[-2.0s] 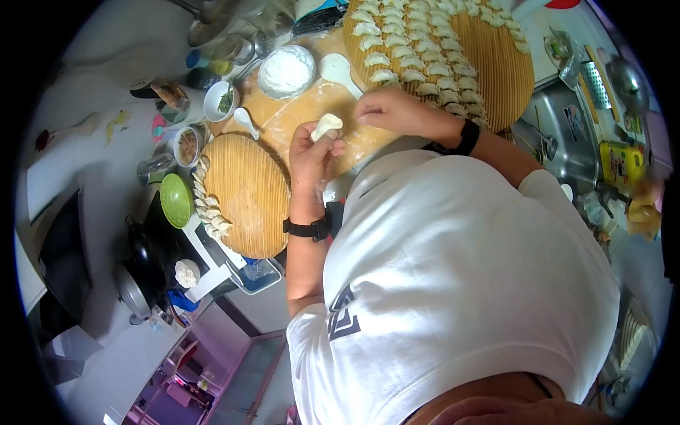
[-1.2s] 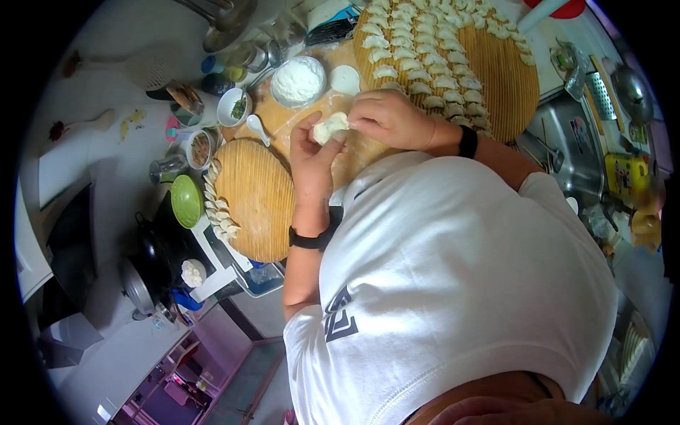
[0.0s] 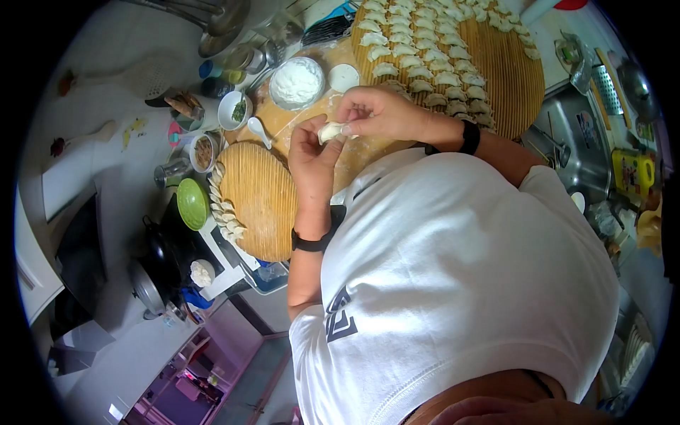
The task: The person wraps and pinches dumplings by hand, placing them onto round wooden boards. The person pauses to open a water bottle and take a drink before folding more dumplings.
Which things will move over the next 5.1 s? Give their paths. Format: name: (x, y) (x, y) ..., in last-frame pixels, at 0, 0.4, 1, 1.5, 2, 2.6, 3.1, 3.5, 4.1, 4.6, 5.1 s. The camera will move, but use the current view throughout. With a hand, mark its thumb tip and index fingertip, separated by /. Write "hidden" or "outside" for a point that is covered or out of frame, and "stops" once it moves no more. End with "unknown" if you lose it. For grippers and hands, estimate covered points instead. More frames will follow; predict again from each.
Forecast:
white crescent dumpling: (331, 131) (327, 124) (333, 125) (331, 124) (338, 125) (343, 127) (348, 129) (347, 130) (353, 135) (358, 138) (364, 147)
left hand: (340, 135)/(320, 115) (321, 128)/(318, 119) (333, 129)/(327, 118) (328, 131)/(321, 110) (336, 131)/(330, 117) (335, 129)/(338, 112) (339, 130)/(341, 117) (336, 129)/(339, 116) (342, 132)/(343, 121) (346, 133)/(350, 124) (354, 138)/(359, 129)
right hand: (347, 132)/(340, 121) (357, 129)/(351, 122) (358, 129)/(357, 123) (358, 122)/(349, 112) (360, 125)/(356, 118) (358, 122)/(346, 113) (362, 122)/(359, 117) (364, 114)/(354, 105) (366, 125)/(363, 118) (368, 127)/(361, 119) (371, 129)/(368, 126)

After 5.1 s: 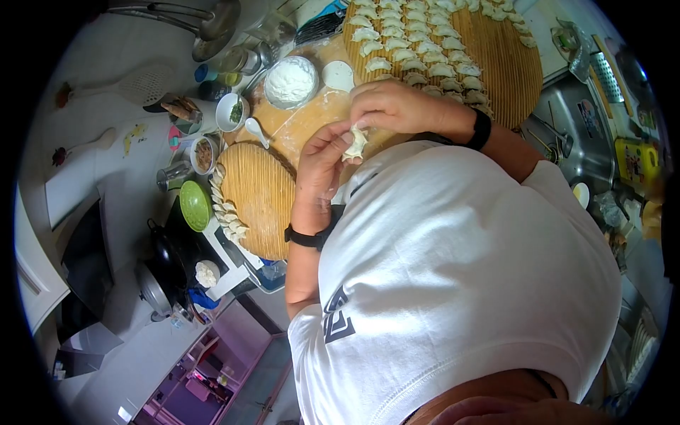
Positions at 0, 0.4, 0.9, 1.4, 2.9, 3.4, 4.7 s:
white crescent dumpling: (356, 142) (349, 134) (375, 116) (528, 62) hidden hidden (528, 54)
white crescent dumpling: (240, 235) (240, 235) (240, 235) (240, 235) (240, 235) (237, 233) (284, 89)
left hand: (345, 134)/(351, 124) (332, 133)/(337, 124) (352, 137)/(355, 121) (344, 139)/(351, 122) (257, 214)/(258, 212) (240, 229)/(235, 233) (291, 97)/(279, 101)
right hand: (361, 124)/(359, 121) (360, 107)/(349, 109) (374, 129)/(370, 112) (521, 61)/(523, 65) (461, 49)/(453, 51) (359, 106)/(361, 108) (417, 109)/(420, 117)

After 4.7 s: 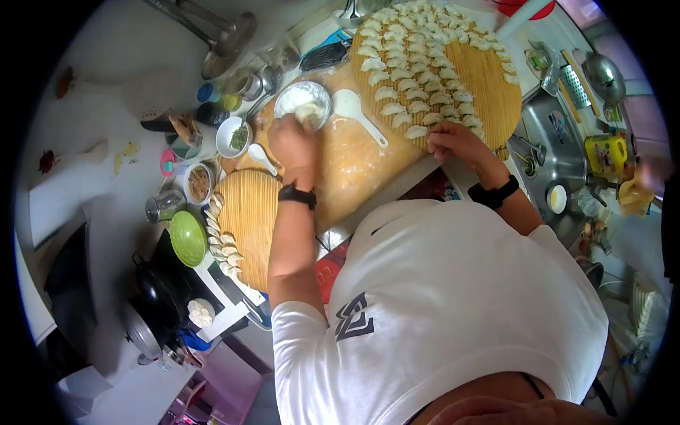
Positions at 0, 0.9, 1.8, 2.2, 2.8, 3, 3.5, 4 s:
white crescent dumpling: (305, 112) (309, 101) (314, 190) (300, 189) (302, 183) (304, 185) (294, 192) (301, 197)
left hand: (310, 121)/(298, 124) (307, 110)/(301, 109) (323, 179)/(313, 175) (298, 182)/(295, 169) (302, 178)/(299, 166) (305, 179)/(301, 166) (300, 179)/(296, 167) (309, 180)/(305, 166)
right hand: (432, 134)/(433, 141) (446, 123)/(447, 128) (336, 172)/(336, 165) (330, 175)/(329, 166) (329, 171)/(323, 161) (330, 172)/(329, 167) (328, 168)/(318, 158) (329, 175)/(328, 169)

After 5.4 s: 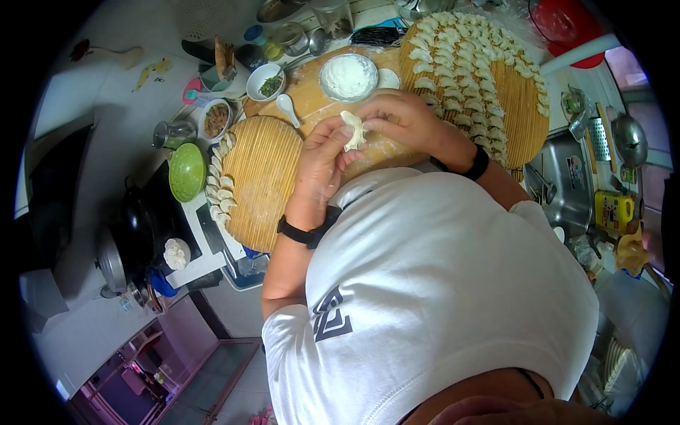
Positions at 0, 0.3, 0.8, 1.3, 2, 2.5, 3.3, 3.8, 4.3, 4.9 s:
white crescent dumpling: (354, 130) (356, 131) (360, 137) (370, 146) (463, 134) (542, 130) hidden hidden (541, 120) (541, 120)
left hand: (345, 127)/(350, 118) (347, 129)/(351, 121) (351, 131)/(357, 127) (363, 137)/(369, 133) (423, 135)/(430, 129) (423, 122)/(429, 118) (369, 136)/(372, 132) (300, 140)/(297, 143) (222, 252)/(215, 225) (280, 221)/(273, 190)
right hand: (368, 124)/(363, 116) (368, 126)/(369, 120) (372, 125)/(365, 117) (381, 131)/(380, 128) (451, 132)/(448, 127) (541, 122)/(541, 130) (533, 91)/(529, 93) (433, 75)/(430, 77) (447, 89)/(446, 91) (436, 85)/(435, 87)

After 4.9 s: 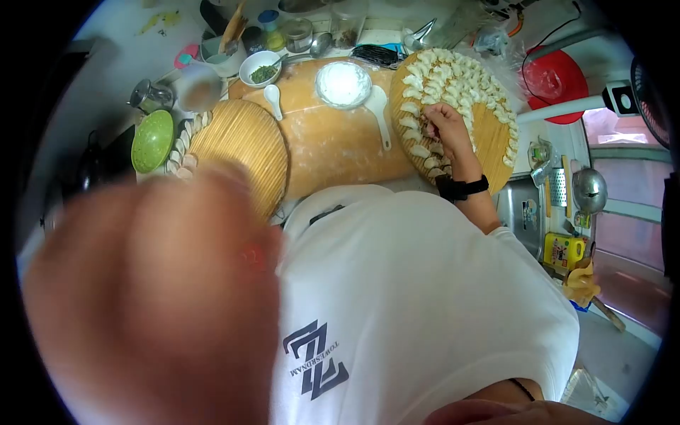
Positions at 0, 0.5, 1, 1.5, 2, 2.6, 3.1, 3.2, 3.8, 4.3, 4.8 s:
left hand: (330, 161)/(332, 125) (326, 157)/(329, 119) (313, 124)/(317, 85) (271, 201)/(269, 197) (237, 221)/(240, 224) (189, 162)/(182, 168) (200, 158)/(190, 158) (208, 152)/(198, 152) (333, 148)/(332, 144) (319, 128)/(314, 117) (328, 138)/(322, 126)
right hand: (427, 110)/(425, 112) (430, 116)/(430, 119) (421, 127)/(425, 137) (365, 116)/(369, 118) (333, 131)/(336, 131) (359, 157)/(362, 154) (398, 207)/(400, 206) (400, 215)/(402, 214) (397, 206)/(401, 205) (406, 194)/(409, 196) (410, 174)/(412, 175)

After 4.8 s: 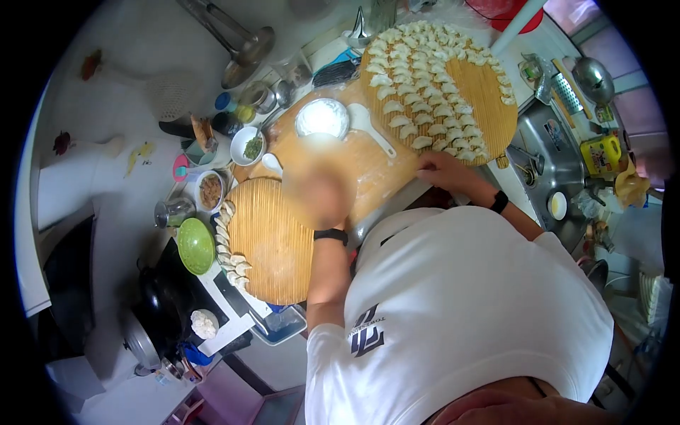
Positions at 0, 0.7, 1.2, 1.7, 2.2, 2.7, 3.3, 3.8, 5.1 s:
white crescent dumpling: hidden (356, 172) (343, 180) (322, 186) (318, 179) (312, 176) (316, 175) (312, 177) (330, 182)
left hand: (336, 177)/(325, 170) (356, 175)/(355, 169) (338, 185)/(344, 177) (313, 191)/(319, 187) (312, 184)/(313, 183) (306, 183)/(307, 177) (311, 179)/(314, 173) (309, 181)/(310, 167) (325, 179)/(325, 175)
right hand: (420, 174)/(423, 173) (373, 181)/(370, 162) (348, 182)/(341, 179) (347, 190)/(343, 179) (341, 187)/(339, 178) (339, 186)/(339, 178) (336, 175)/(333, 169) (336, 173)/(331, 165) (341, 174)/(337, 168)

